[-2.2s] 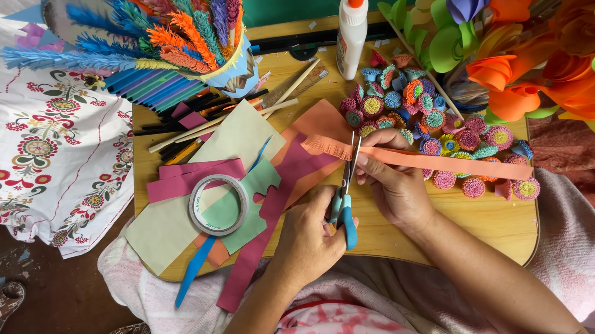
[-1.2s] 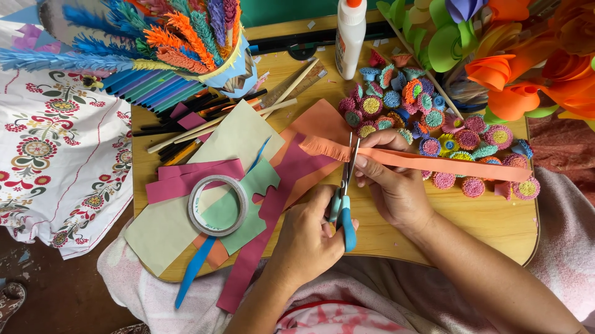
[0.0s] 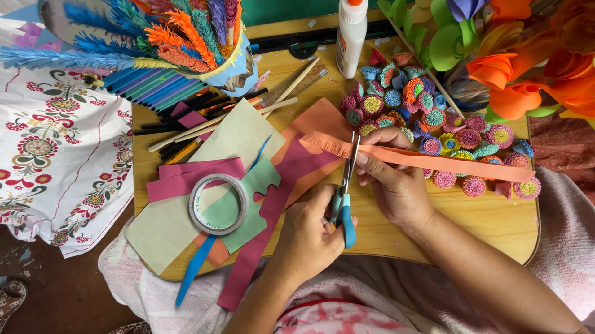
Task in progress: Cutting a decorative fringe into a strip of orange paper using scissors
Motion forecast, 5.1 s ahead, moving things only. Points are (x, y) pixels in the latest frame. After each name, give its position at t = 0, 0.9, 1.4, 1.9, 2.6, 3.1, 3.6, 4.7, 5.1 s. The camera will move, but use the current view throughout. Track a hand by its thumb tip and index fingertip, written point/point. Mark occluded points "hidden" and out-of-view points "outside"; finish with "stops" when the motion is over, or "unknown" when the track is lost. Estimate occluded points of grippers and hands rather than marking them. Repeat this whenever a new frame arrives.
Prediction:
left hand: (352, 222)/(338, 210) (349, 220)/(340, 205) (350, 221)/(341, 207) (349, 221)/(340, 205) (341, 214)/(338, 201) (343, 208)/(338, 202) (343, 208)/(338, 203) (348, 217)/(340, 205) (344, 219)/(337, 208)

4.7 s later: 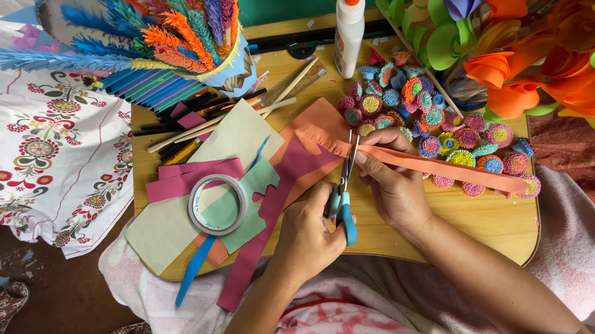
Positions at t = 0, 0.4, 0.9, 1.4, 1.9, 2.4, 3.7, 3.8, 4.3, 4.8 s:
orange fringed paper strip: (410, 161) (405, 156) (399, 151) (401, 151) (398, 150) stops
right hand: (357, 155)/(366, 148) (362, 151)/(368, 143) (367, 148)/(373, 141) (368, 150)/(374, 141) (366, 150)/(367, 139) stops

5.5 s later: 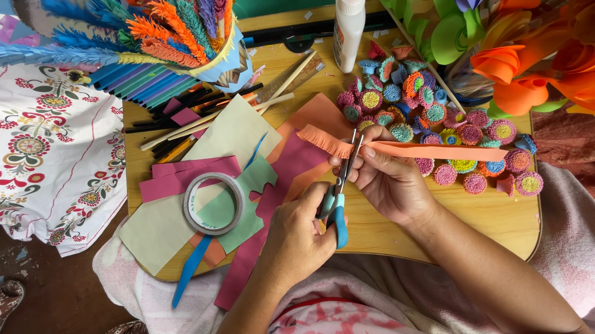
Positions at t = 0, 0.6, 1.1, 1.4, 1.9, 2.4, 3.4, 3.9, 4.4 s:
left hand: (337, 218)/(330, 207) (337, 217)/(331, 206) (335, 219)/(332, 207) (333, 220)/(332, 206) (331, 222)/(329, 205) (337, 222)/(334, 201) (349, 223)/(337, 205) stops

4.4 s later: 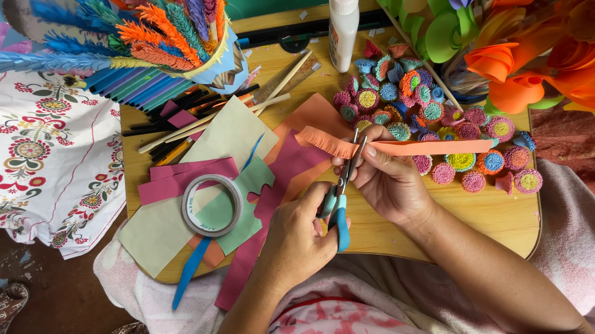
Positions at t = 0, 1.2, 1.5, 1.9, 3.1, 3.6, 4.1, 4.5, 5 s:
blue-handled scissors: (339, 189) (339, 190) (337, 190) (337, 190) (337, 191) (337, 190) (337, 192) (346, 184) (352, 178)
orange fringed paper strip: (392, 148) (393, 148) (393, 148) (394, 148) (394, 148) (396, 149) (398, 150) (405, 148) (414, 149)
left hand: (345, 222)/(331, 208) (342, 223)/(331, 210) (340, 222)/(332, 208) (339, 222)/(332, 210) (337, 221)/(333, 209) (335, 220)/(332, 209) (336, 222)/(332, 199) (345, 215)/(336, 200) (356, 211)/(343, 198)

